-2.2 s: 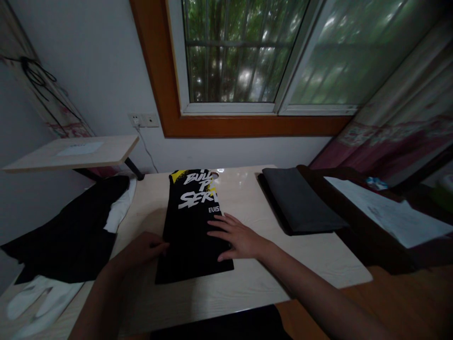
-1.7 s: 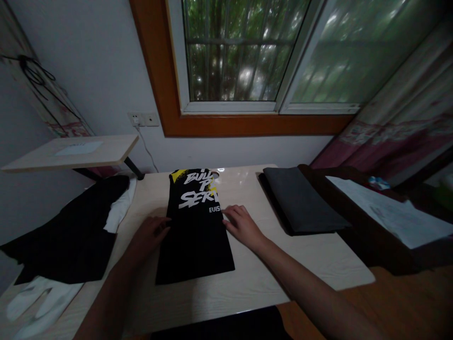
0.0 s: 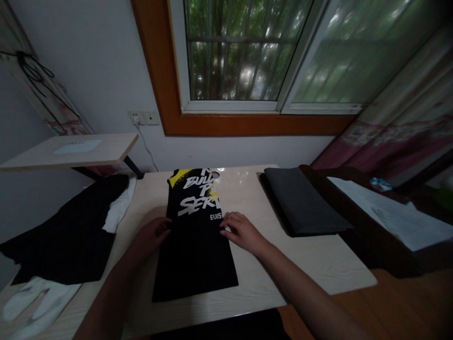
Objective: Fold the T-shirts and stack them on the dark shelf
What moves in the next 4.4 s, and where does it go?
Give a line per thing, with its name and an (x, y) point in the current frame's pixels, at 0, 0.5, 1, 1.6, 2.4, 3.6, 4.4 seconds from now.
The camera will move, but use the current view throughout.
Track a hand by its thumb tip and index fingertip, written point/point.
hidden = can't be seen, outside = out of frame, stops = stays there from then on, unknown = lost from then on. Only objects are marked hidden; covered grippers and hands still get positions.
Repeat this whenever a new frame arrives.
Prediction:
left hand: (169, 230)/(171, 222) (166, 240)/(164, 241) (165, 225)/(168, 222) (172, 195)/(173, 191) (169, 203)/(168, 202) (166, 201)/(168, 200) (174, 203)/(174, 192)
right hand: (222, 232)/(221, 228) (224, 235)/(226, 235) (223, 236)/(225, 235) (224, 238)/(225, 235) (225, 238)/(226, 236) stops

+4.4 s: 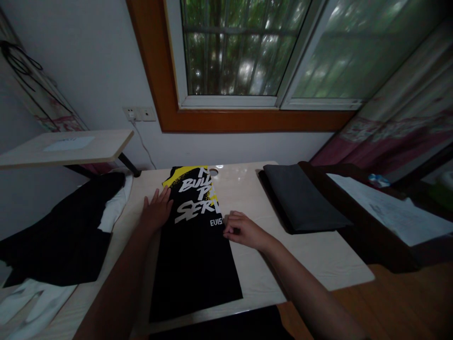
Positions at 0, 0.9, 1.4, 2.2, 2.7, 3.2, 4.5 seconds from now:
black T-shirt with white and yellow print: (194, 230) (193, 231) (194, 231) (194, 237) (194, 237) (197, 243) (200, 246)
left hand: (172, 201)/(172, 190) (162, 204)/(174, 195) (163, 205)/(169, 206) (161, 204)/(166, 204) (167, 199)/(171, 197) (167, 199)/(168, 201) (167, 200)/(168, 193)
right hand: (225, 236)/(228, 235) (226, 229)/(218, 227) (224, 230)/(221, 229) (226, 229)/(220, 227) (224, 228)/(222, 227) (226, 232)/(229, 240) (225, 223)/(220, 219)

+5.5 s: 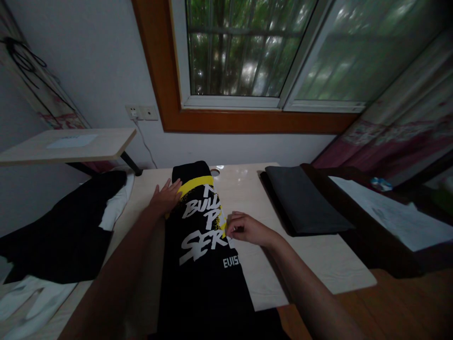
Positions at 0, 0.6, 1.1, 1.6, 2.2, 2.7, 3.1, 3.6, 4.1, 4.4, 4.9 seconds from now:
black T-shirt with white and yellow print: (201, 251) (201, 250) (201, 249) (201, 250) (201, 251) (202, 252) (203, 251) (201, 251) (196, 241) (196, 244) (195, 218)
left hand: (181, 192)/(182, 183) (182, 180)/(181, 172) (180, 178)/(173, 170) (174, 188)/(174, 179) (163, 244)/(175, 233) (163, 266)/(179, 250) (169, 247)/(188, 243) (176, 270)/(194, 254) (174, 244)/(182, 241) (172, 249)/(184, 237) unknown
right hand: (228, 237)/(228, 238) (228, 237)/(229, 238) (229, 236)/(229, 238) (231, 236)/(228, 237) (234, 249)/(224, 236) (231, 245)/(225, 242) (232, 243)/(226, 241) (226, 255)/(221, 248) (229, 226)/(225, 227) (228, 238)/(217, 234) (223, 209)/(219, 209)

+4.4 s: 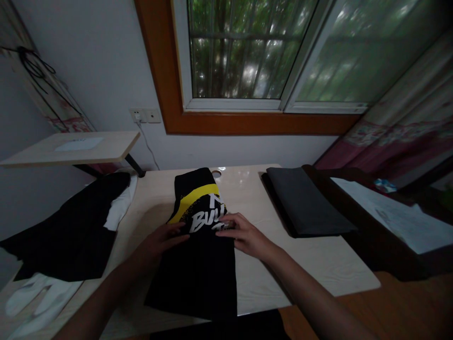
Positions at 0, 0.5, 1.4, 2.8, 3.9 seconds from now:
black T-shirt with white and yellow print: (198, 244) (197, 218) (198, 214) (199, 236) (199, 236)
right hand: (230, 238)/(218, 234) (225, 210)/(220, 210) (219, 208)/(213, 208) (222, 207)/(220, 197) (223, 205)/(221, 189)

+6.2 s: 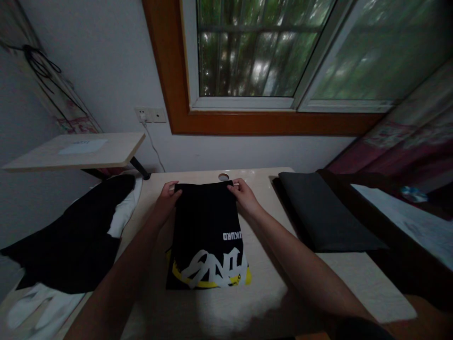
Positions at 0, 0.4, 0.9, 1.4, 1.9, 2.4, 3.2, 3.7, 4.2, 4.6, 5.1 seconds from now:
black T-shirt with white and yellow print: (207, 236) (207, 233) (209, 231) (208, 231) (208, 231) (209, 235) (204, 201) (207, 218) (211, 227) (212, 227) (215, 229)
left hand: (182, 191)/(178, 183) (183, 190)/(180, 184) (190, 191)/(193, 183) (191, 200)/(192, 189) (177, 224)/(177, 209) (189, 224)/(178, 204) (182, 192)/(174, 171) (178, 239)/(191, 230) (186, 242)/(180, 214) (191, 227)/(180, 207) (190, 220)/(186, 205)
right hand: (228, 186)/(230, 186) (228, 185)/(229, 179) (225, 186)/(222, 177) (218, 197)/(218, 185) (235, 215)/(233, 201) (229, 223)/(230, 203) (236, 192)/(232, 183) (245, 234)/(241, 233) (233, 205)/(234, 189) (233, 207)/(231, 202) (239, 209)/(241, 206)

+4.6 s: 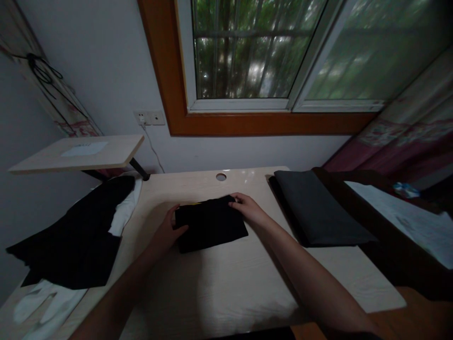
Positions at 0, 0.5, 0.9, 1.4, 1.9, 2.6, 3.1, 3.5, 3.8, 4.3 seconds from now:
black T-shirt with white and yellow print: (210, 224) (212, 226) (212, 225) (212, 225) (213, 233) (214, 231) (215, 235) (214, 232) (213, 229) (213, 228)
left hand: (189, 224)/(179, 205) (188, 218)/(184, 203) (190, 217)/(188, 208) (190, 215)/(185, 208) (192, 227)/(192, 214) (193, 220)/(192, 207) (195, 228)/(197, 214) (192, 221)/(189, 212) (189, 214)/(188, 208) (185, 209)/(185, 203)
right hand: (230, 205)/(227, 200) (235, 207)/(237, 203) (233, 207)/(232, 201) (228, 207)/(229, 198) (232, 218)/(232, 212) (226, 214)/(225, 203) (226, 215)/(225, 207) (226, 208)/(225, 202) (230, 201)/(229, 195) (232, 200)/(232, 199)

